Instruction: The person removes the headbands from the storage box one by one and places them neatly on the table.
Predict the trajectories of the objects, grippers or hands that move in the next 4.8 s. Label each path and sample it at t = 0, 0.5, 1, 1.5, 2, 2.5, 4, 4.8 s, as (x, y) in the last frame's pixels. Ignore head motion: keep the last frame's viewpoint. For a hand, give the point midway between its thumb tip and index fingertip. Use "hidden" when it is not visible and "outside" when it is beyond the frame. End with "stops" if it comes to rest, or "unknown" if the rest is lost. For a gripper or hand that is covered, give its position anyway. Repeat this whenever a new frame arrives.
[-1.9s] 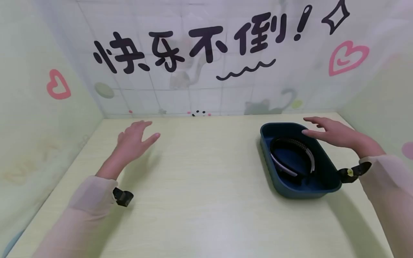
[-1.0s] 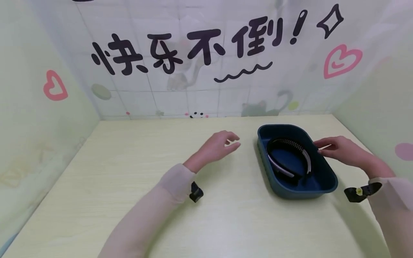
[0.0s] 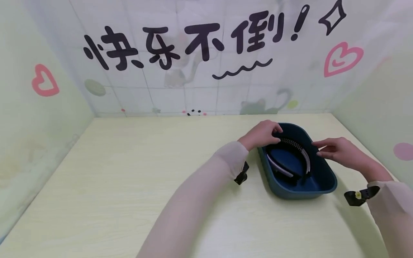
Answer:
thin black ridged headband: (288, 156) (288, 156) (288, 155) (288, 155) (288, 154) (287, 152) (251, 151) (207, 148)
left hand: (274, 136) (273, 134) (274, 134) (273, 135) (275, 133) (277, 127) (239, 128) (197, 128)

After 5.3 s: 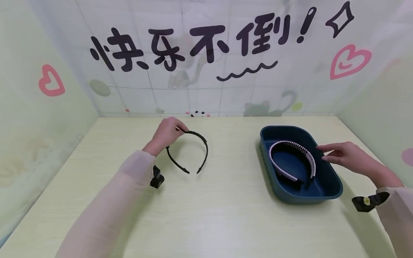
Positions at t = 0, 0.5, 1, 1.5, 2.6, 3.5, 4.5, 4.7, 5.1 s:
thin black ridged headband: (187, 150) (171, 148) (156, 147) (144, 149) (140, 151) stops
left hand: (179, 132) (164, 129) (149, 128) (139, 130) (136, 135) (138, 134) (183, 126) (192, 129) (211, 132)

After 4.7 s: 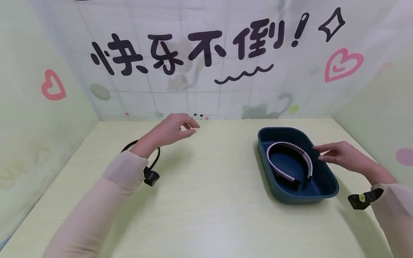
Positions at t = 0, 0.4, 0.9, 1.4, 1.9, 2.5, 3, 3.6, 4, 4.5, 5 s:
left hand: (190, 130) (209, 133) (237, 144) (256, 149) (271, 146) (279, 139) (282, 141) (280, 142) (275, 143) (274, 141) (277, 139)

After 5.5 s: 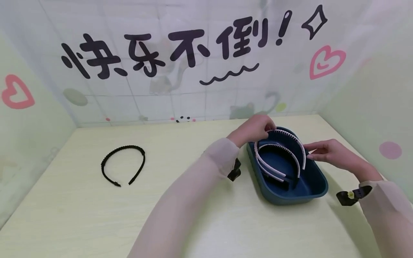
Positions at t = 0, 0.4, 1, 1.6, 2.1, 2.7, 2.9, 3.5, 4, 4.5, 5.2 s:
pink toothed headband: (280, 153) (271, 153) (249, 156) (205, 156) (188, 158) (173, 158) (171, 158) (167, 159) stops
left hand: (264, 131) (255, 128) (236, 132) (195, 134) (178, 138) (165, 139) (164, 139) stops

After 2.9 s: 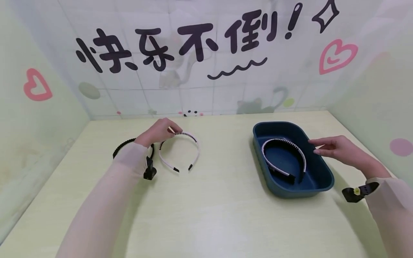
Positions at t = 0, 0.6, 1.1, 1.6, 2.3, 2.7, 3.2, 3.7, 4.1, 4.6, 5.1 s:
left hand: (172, 133) (169, 135) (169, 134) (168, 135) (169, 134) (184, 127) (214, 130) (242, 135) (264, 137) (274, 136) (278, 137)

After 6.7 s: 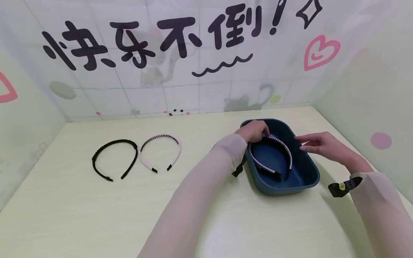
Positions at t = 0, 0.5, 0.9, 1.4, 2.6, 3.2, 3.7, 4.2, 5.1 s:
pink toothed headband: (271, 154) (271, 153) (276, 148) (272, 146) (242, 147) (220, 146) (206, 148) (201, 148) (200, 147)
left hand: (257, 136) (257, 134) (260, 129) (256, 124) (228, 125) (207, 126) (193, 129) (189, 130) (188, 130)

